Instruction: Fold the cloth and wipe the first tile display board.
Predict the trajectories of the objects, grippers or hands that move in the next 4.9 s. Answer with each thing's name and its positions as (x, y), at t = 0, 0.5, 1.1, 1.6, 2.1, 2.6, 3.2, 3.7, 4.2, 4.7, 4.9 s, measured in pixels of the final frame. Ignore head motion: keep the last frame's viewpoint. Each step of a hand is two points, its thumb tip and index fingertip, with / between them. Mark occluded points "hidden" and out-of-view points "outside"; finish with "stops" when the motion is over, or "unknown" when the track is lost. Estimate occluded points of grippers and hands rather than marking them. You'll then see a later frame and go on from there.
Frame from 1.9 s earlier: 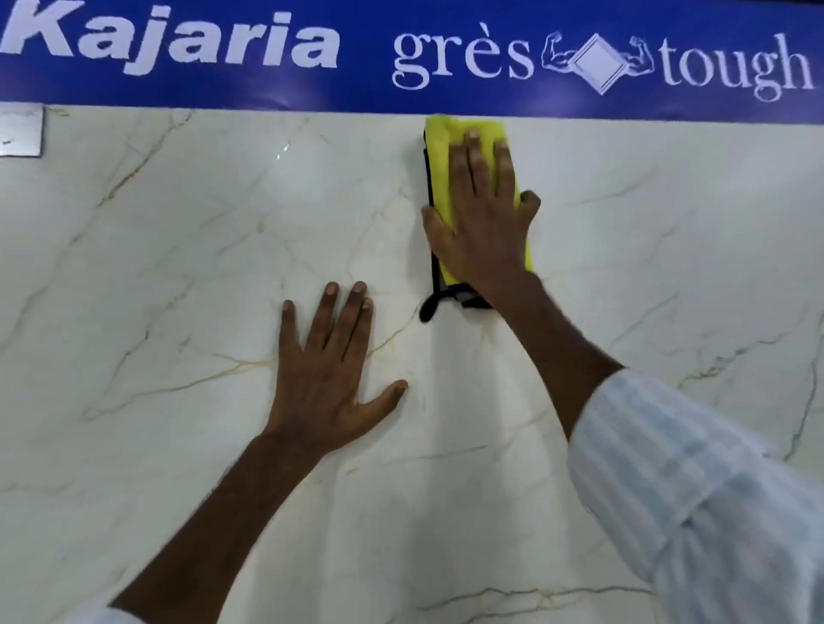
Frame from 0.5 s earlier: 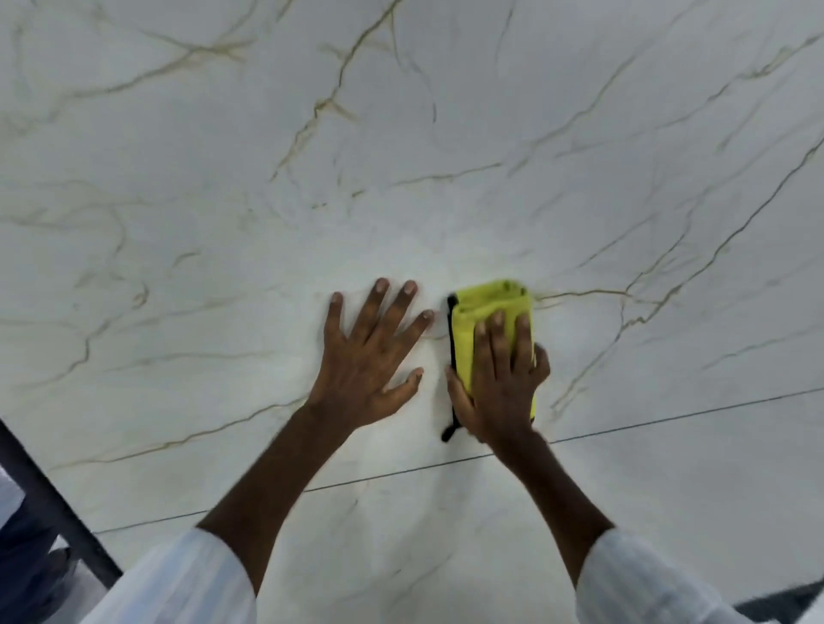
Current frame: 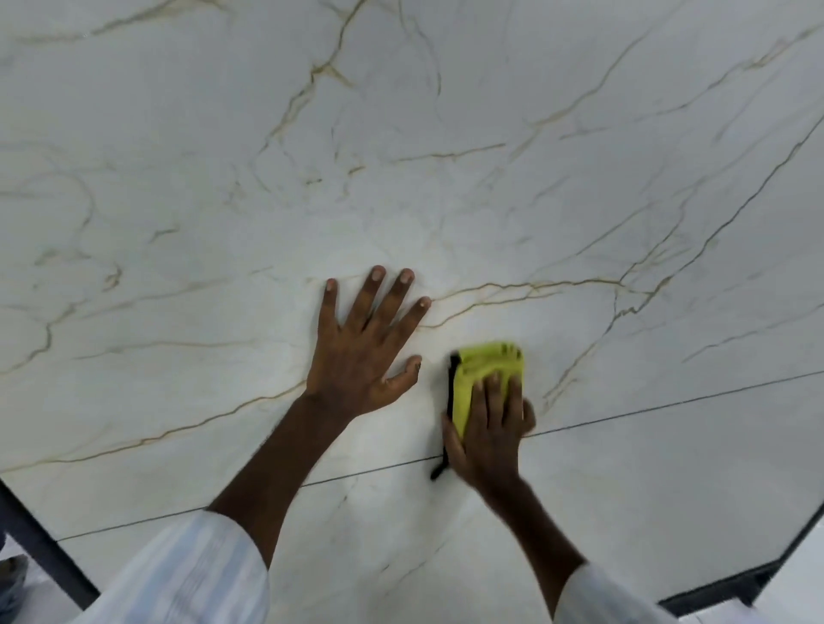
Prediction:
folded yellow cloth with black trim: (488, 404) (553, 328) (614, 157) outside outside outside outside outside (652, 210) (600, 369) (605, 364)
left hand: (416, 346)/(417, 290) (452, 322)/(451, 267) (477, 227)/(470, 169) (490, 33)/outside outside outside outside (578, 153)/(586, 71) (582, 157)/(589, 83) (547, 280)/(555, 221) (569, 266)/(568, 213)
right hand: (445, 406)/(477, 372) (510, 347)/(551, 309) (563, 167)/(617, 103) outside outside outside outside outside (598, 210)/(649, 150) (563, 373)/(585, 338) (565, 359)/(590, 320)

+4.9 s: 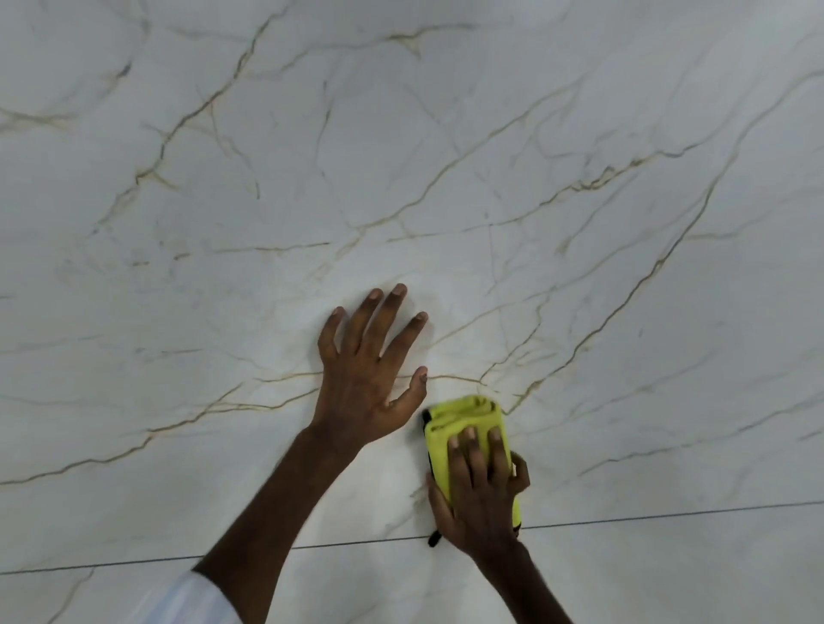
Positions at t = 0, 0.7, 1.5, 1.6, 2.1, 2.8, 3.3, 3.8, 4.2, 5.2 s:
folded yellow cloth with black trim: (471, 467) (558, 344) (612, 81) (621, 10) (635, 12) (711, 35) outside (623, 378) (661, 240) (667, 436)
left hand: (420, 359)/(414, 307) (448, 302)/(443, 247) (523, 72)/outside (517, 78)/outside (517, 77)/outside (572, 110)/(579, 25) (572, 108)/(578, 24) (554, 318)/(563, 254) (543, 317)/(551, 262) (599, 354)/(598, 298)
right hand: (435, 455)/(458, 416) (510, 338)/(549, 295) (559, 70)/outside outside (580, 2)/outside (658, 29)/outside outside (574, 373)/(614, 324) (612, 257)/(663, 205) (621, 441)/(659, 408)

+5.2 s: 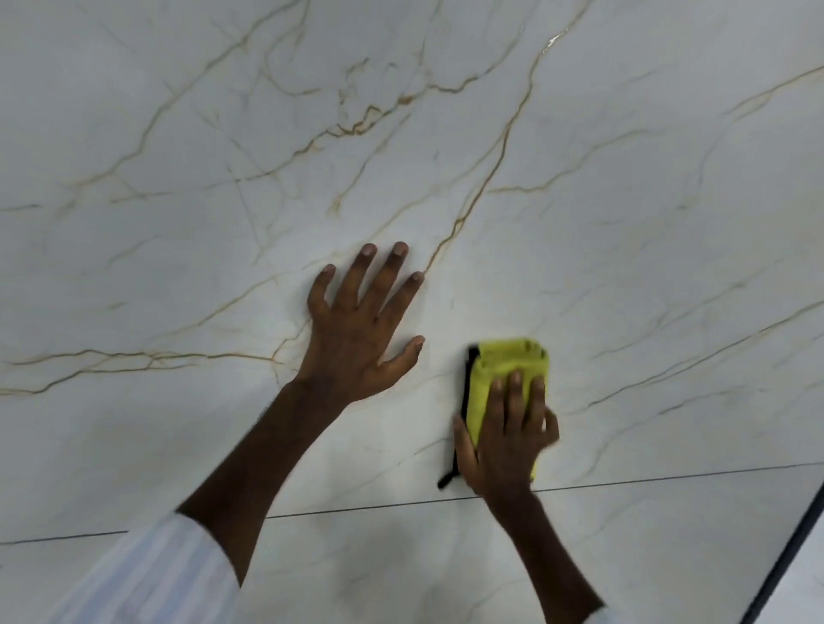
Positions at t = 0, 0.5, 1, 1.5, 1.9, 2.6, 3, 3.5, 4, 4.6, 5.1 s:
folded yellow cloth with black trim: (503, 412) (542, 202) (545, 179) outside outside outside (582, 351) (583, 332) (578, 309) (632, 305) (641, 426)
left hand: (413, 326)/(405, 264) (415, 328)/(408, 269) (437, 76)/outside outside outside (505, 147)/(510, 63) (499, 167)/(501, 83) (498, 290)/(500, 231) (493, 339)/(489, 293) (492, 337)/(486, 294) (537, 287)/(526, 238)
right hand: (459, 418)/(497, 382) (489, 199)/(541, 133) (492, 154)/(540, 80) outside outside outside (532, 339)/(568, 292) (537, 329)/(585, 283) (530, 324)/(583, 282) (582, 313)/(635, 269) (592, 420)/(631, 385)

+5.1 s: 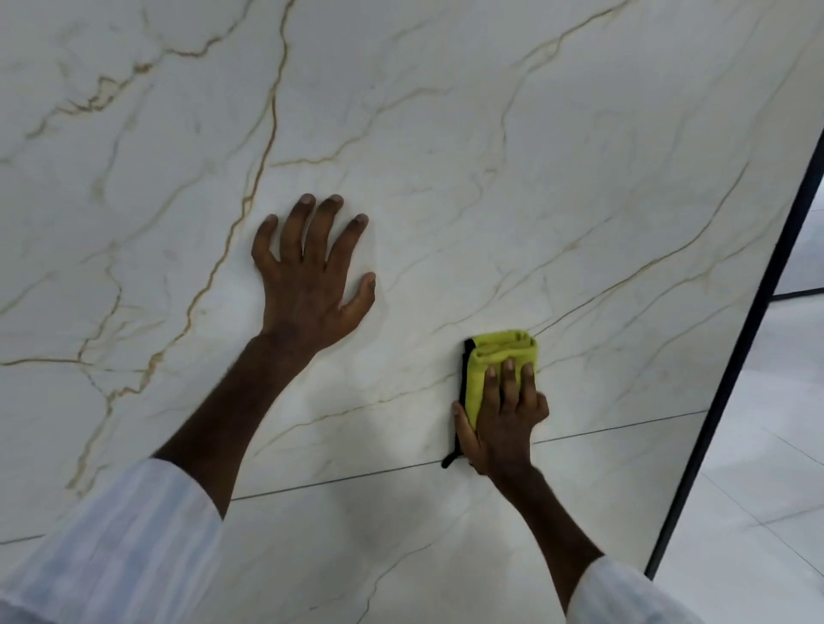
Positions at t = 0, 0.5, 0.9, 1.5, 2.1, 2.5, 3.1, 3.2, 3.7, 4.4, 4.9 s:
folded yellow cloth with black trim: (498, 395) (515, 206) outside outside outside outside (572, 181) (579, 104) (559, 275) (538, 387) (598, 222)
left hand: (362, 265)/(343, 214) (363, 246)/(348, 192) (387, 63)/outside (418, 24)/outside (425, 25)/outside (480, 89)/(476, 13) (487, 105)/(483, 43) (487, 175)/(481, 113) (460, 243)/(455, 186) (471, 287)/(468, 227) (471, 287)/(464, 229)
right hand: (456, 393)/(489, 355) (464, 216)/(508, 159) outside outside outside outside (521, 162)/(570, 95) (526, 108)/(576, 32) (516, 265)/(562, 216) (496, 392)/(528, 354) (553, 229)/(601, 178)

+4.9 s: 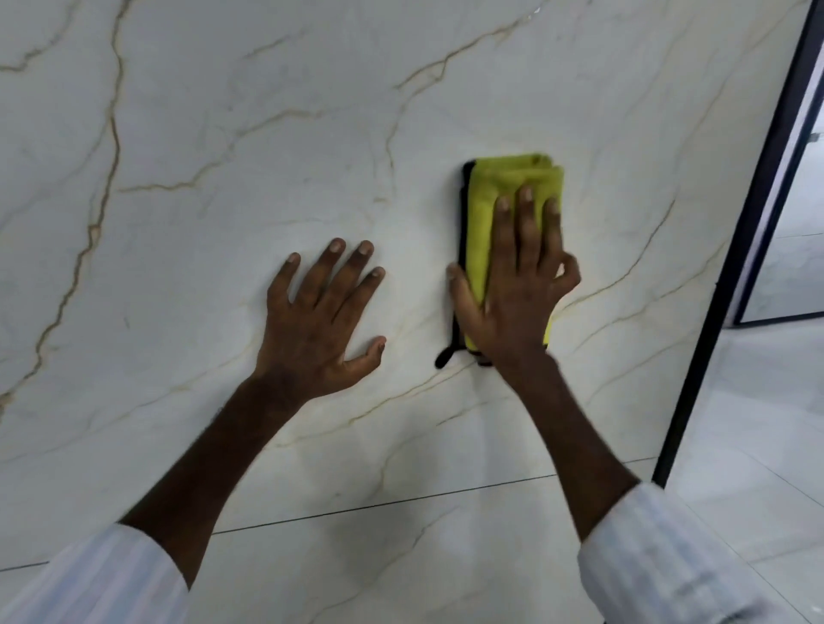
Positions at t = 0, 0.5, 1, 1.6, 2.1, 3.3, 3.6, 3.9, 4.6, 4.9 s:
folded yellow cloth with black trim: (509, 257) (523, 425) (562, 163) outside outside (600, 284) (589, 344) (599, 235) (606, 298) (644, 357)
left hand: (375, 323)/(365, 261) (417, 218)/(406, 151) (426, 165)/(414, 97) (432, 63)/outside (465, 9)/outside (488, 221)/(488, 165) (496, 280)/(502, 232) (501, 315)/(508, 259) (531, 294)/(532, 250) (541, 294)/(540, 241)
right hand: (461, 263)/(510, 209) (478, 428)/(514, 388) (509, 181)/(563, 110) outside outside (552, 288)/(598, 235) (541, 332)/(583, 283) (553, 236)/(602, 182) (562, 296)/(609, 247) (598, 359)/(642, 319)

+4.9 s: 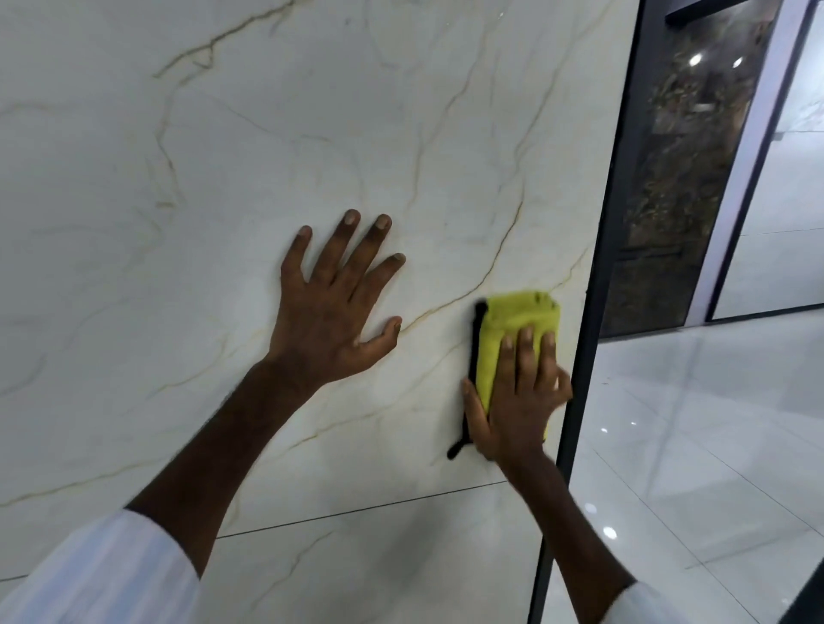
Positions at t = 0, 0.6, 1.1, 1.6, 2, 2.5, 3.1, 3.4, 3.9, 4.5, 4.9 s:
folded yellow cloth with black trim: (512, 371) (545, 115) (535, 217) outside outside outside (584, 254) (593, 175) (562, 376) (534, 425) (522, 492)
left hand: (391, 305)/(384, 248) (391, 220)/(377, 150) (427, 87)/outside (428, 86)/outside (471, 50)/outside (481, 77)/outside (478, 154)/(468, 78) (465, 318)/(471, 257) (468, 311)/(469, 255) (469, 388)/(467, 340) (444, 509)/(443, 460)
right hand: (470, 373)/(510, 330) (486, 119)/(541, 35) (482, 204)/(525, 128) outside outside outside (536, 245)/(586, 186) (543, 181)/(597, 117) (518, 384)/(560, 340) (486, 433)/(525, 389) (480, 507)/(511, 475)

